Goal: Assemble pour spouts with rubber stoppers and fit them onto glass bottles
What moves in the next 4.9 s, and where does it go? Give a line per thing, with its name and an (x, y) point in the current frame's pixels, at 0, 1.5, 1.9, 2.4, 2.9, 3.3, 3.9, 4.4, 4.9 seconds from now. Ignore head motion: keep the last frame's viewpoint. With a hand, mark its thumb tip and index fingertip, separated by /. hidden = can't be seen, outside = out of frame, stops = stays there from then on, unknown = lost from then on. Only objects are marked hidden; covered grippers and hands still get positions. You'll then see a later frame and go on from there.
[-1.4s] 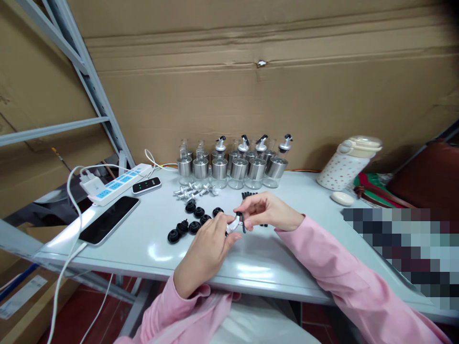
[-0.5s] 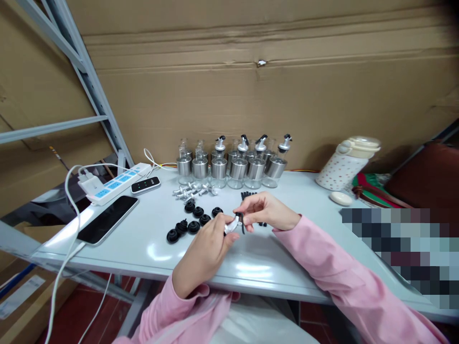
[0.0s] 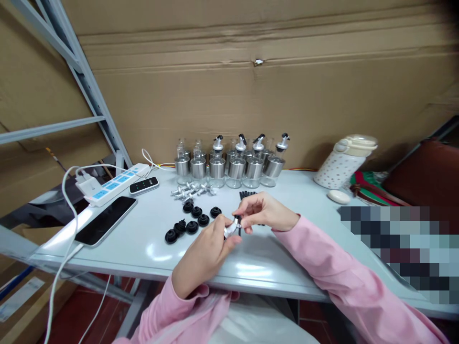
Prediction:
silver pour spout with black lever: (232, 227) (230, 231) (226, 220) (217, 172) (207, 156) (201, 145) (253, 208) (263, 194) (236, 192)
glass bottle with steel sleeve: (199, 167) (199, 167) (199, 167) (199, 167) (196, 168) (197, 164) (235, 227) (235, 227) (235, 230)
left hand: (237, 236)/(233, 228) (240, 241)/(232, 220) (227, 225)/(227, 218) (213, 218)/(203, 197) (217, 220)/(213, 203) (216, 219)/(210, 201) (245, 237)/(233, 205) (238, 239)/(237, 212) (240, 240)/(237, 213)
right hand: (239, 227)/(237, 219) (246, 233)/(240, 223) (239, 230)/(225, 217) (213, 157)/(208, 169) (190, 155)/(195, 148) (198, 149)/(199, 144) (238, 208)/(240, 211) (252, 163)/(255, 186) (239, 163)/(231, 191)

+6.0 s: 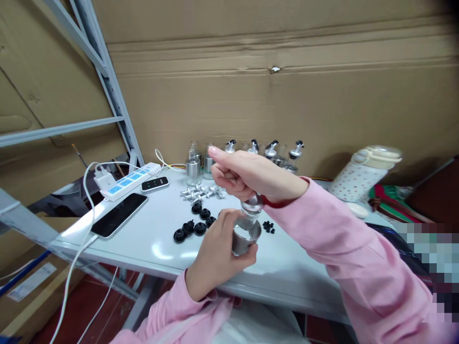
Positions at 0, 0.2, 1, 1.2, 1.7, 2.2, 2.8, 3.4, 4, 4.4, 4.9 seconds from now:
silver pour spout with black lever: (252, 202) (251, 203) (251, 210) (253, 210) (254, 210) (254, 211) (256, 212) (235, 196) (213, 127) (216, 147) (215, 154)
glass bottle with steel sleeve: (245, 234) (245, 234) (245, 235) (246, 235) (246, 235) (246, 235) (246, 235) (236, 228) (203, 160) (211, 167) (211, 171)
left hand: (249, 244)/(247, 219) (249, 245)/(247, 220) (253, 244)/(247, 219) (252, 245)/(247, 220) (254, 246)/(248, 220) (254, 246)/(248, 219) (253, 246)/(248, 219) (251, 237)/(234, 214) (223, 223)/(203, 203) (226, 224)/(216, 206) (216, 218)/(211, 202)
right hand: (202, 146)/(235, 184) (208, 150)/(240, 185) (207, 171)/(246, 188) (207, 172)/(246, 189) (209, 174)/(247, 192) (213, 173)/(248, 192) (216, 173)/(249, 193) (242, 222)/(224, 184) (206, 146)/(203, 129) (212, 156)/(213, 145) (212, 163)/(214, 152)

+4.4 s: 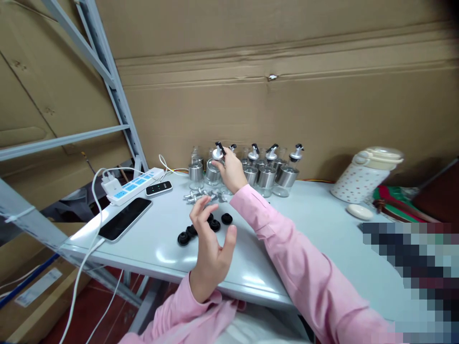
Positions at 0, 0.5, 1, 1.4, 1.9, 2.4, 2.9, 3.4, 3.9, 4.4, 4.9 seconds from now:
bare silver pour spout: (223, 197) (223, 197) (223, 197) (223, 197) (223, 197) (223, 197) (226, 197) (225, 201) (234, 224) (239, 216) (242, 225)
left hand: (228, 225)/(219, 208) (219, 221)/(214, 205) (217, 231)/(216, 216) (220, 233)/(217, 216) (220, 233)/(217, 216) (220, 233)/(218, 217) (220, 233)/(218, 217) (219, 216)/(213, 194) (229, 222)/(228, 219) (227, 219)/(234, 206) (230, 222)/(236, 214)
right hand: (215, 160)/(215, 149) (215, 167)/(216, 156) (210, 174)/(217, 155) (225, 197)/(217, 190) (231, 208)/(221, 205) unknown

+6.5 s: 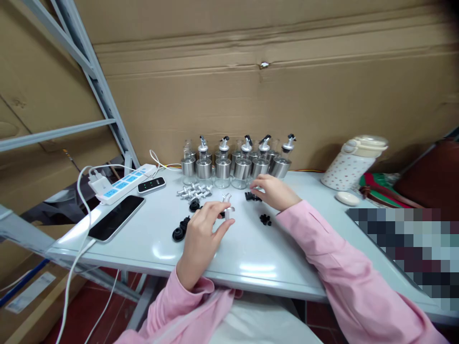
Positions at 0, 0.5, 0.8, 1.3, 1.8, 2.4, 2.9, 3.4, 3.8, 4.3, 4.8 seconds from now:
bare silver pour spout: (227, 207) (229, 209) (230, 210) (230, 209) (232, 210) (237, 213) (238, 212) (238, 211) (239, 213) (237, 209) (236, 206)
left hand: (231, 220)/(232, 208) (232, 221)/(233, 209) (233, 222)/(234, 210) (233, 223)/(234, 211) (234, 224)/(236, 212) (239, 231)/(243, 217) (239, 230)/(243, 215) (239, 230)/(245, 212) (240, 232)/(243, 219) (238, 229)/(242, 212) (239, 228)/(243, 212)
right hand: (250, 191)/(249, 192) (261, 199)/(257, 200) (258, 197)/(259, 198) (256, 216)/(257, 214) (249, 204)/(253, 206) (239, 205)/(243, 206) (241, 207)/(247, 204) (242, 204)/(248, 204) (236, 212)/(247, 205) (241, 199)/(241, 202) (242, 198)/(232, 200)

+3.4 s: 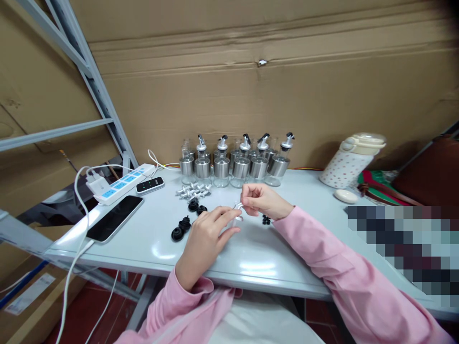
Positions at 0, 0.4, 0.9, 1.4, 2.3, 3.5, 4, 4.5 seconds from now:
bare silver pour spout: (237, 210) (238, 212) (236, 208) (234, 205) (236, 212) (237, 199) stops
left hand: (238, 229)/(244, 211) (240, 231)/(242, 218) (237, 228)/(240, 212) (238, 227)/(242, 211) (240, 228)/(239, 210) (206, 217)/(214, 206) (207, 217)/(217, 210) (211, 218)/(220, 210)
right hand: (241, 203)/(247, 203) (235, 211)/(246, 204) (240, 198)/(240, 201) (241, 197)/(231, 199) (241, 198)/(233, 204) (245, 188)/(238, 194) (242, 186)/(236, 193) (241, 184)/(237, 193)

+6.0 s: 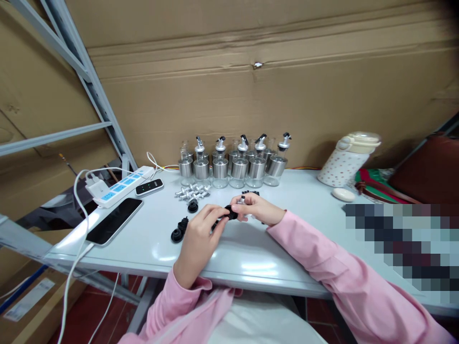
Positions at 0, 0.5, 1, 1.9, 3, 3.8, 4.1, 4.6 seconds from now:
bare silver pour spout: (241, 203) (244, 207) (238, 203) (236, 205) (234, 206) (222, 202) stops
black rubber stopper: (230, 212) (232, 214) (235, 215) (232, 211) (231, 212) (221, 206) stops
left hand: (226, 219)/(233, 215) (227, 223)/(234, 218) (230, 224)/(233, 220) (226, 219)/(230, 213) (225, 217)/(228, 215) (218, 212)/(221, 207) (219, 211)/(219, 199) (222, 213)/(225, 200)
right hand: (230, 209)/(234, 215) (234, 194)/(234, 208) (240, 187)/(231, 198) (238, 200)/(230, 200) (236, 202)/(230, 204) (222, 210)/(216, 199) (223, 215)/(218, 202) (224, 216)/(218, 204)

